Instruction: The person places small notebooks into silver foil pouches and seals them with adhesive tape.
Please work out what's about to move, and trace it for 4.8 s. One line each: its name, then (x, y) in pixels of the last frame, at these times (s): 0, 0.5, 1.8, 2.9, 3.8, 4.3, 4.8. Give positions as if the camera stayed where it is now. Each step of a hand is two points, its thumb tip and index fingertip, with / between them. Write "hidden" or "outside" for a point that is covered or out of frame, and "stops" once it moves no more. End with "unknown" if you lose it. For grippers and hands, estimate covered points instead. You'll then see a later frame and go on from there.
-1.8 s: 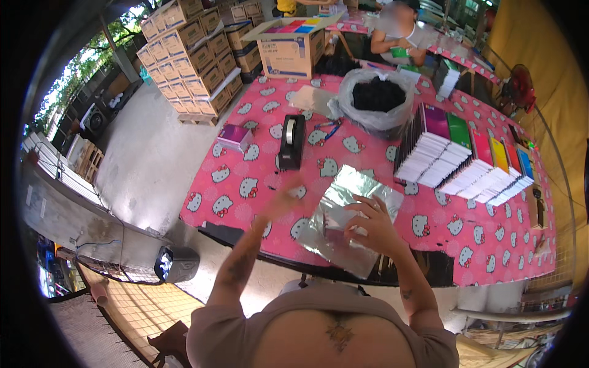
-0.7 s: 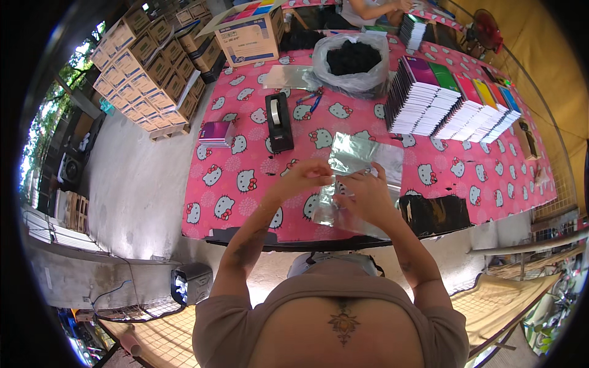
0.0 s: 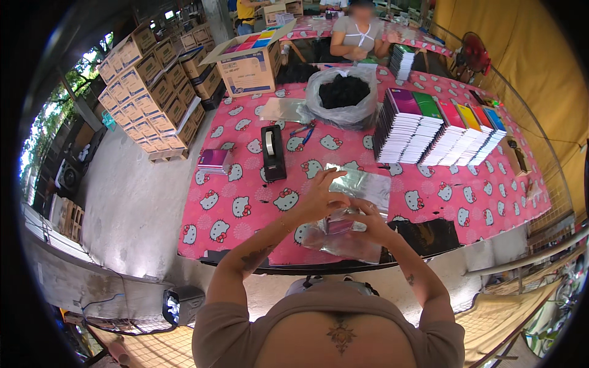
left hand: (344, 207)/(347, 204) (337, 208)/(334, 192) (335, 203)/(337, 191) (338, 201)/(333, 198) (266, 160)/(266, 161) (308, 182)/(304, 180) (332, 200)/(328, 205)
right hand: (350, 234)/(346, 218) (348, 197)/(348, 190) (344, 210)/(341, 180) (343, 210)/(342, 193) stops

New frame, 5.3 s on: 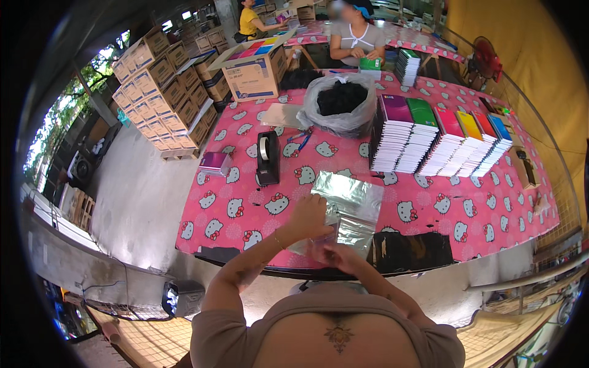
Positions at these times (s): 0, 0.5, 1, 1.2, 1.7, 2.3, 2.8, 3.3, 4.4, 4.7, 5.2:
small purple notebooks in shiny wrapper: (323, 239) (328, 227) (326, 231) (324, 232) (321, 232) (327, 226) (327, 226) (327, 233) (325, 229) (325, 236) (329, 228)
left hand: (333, 231)/(321, 207) (315, 224)/(310, 209) (266, 168)/(265, 168) (264, 166)/(265, 165) (288, 202)/(293, 197) (314, 219)/(316, 215) (316, 216)/(319, 212) (326, 221)/(330, 218) (317, 222)/(319, 215) (320, 236)/(323, 223) (322, 219)/(318, 217)
right hand: (328, 245)/(321, 249) (332, 228)/(334, 208) (320, 230)/(324, 217) (318, 232)/(319, 222) (315, 234)/(318, 219) (342, 238)/(354, 212) (343, 238)/(339, 224) (335, 248)/(329, 233) (322, 222)/(316, 204) (333, 235)/(327, 224) (331, 220)/(331, 205)

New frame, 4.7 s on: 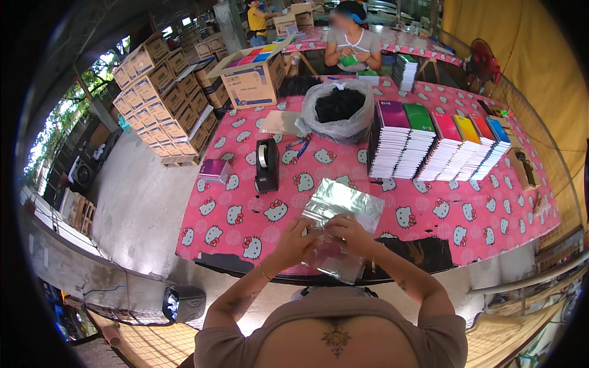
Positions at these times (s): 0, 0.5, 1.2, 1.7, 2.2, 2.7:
small purple notebooks in shiny wrapper: (323, 243) (327, 235) (322, 235) (324, 234) (322, 233) (246, 186)
left hand: (318, 243)/(320, 230) (320, 226)/(316, 224) (262, 176)/(262, 178) (264, 184)/(261, 183) (324, 218)/(325, 219) (243, 195)/(235, 186)
right hand: (331, 242)/(325, 232) (328, 227)/(328, 212) (328, 230)/(329, 218) (333, 229)/(335, 215) (330, 228)/(334, 211) (359, 228)/(374, 211)

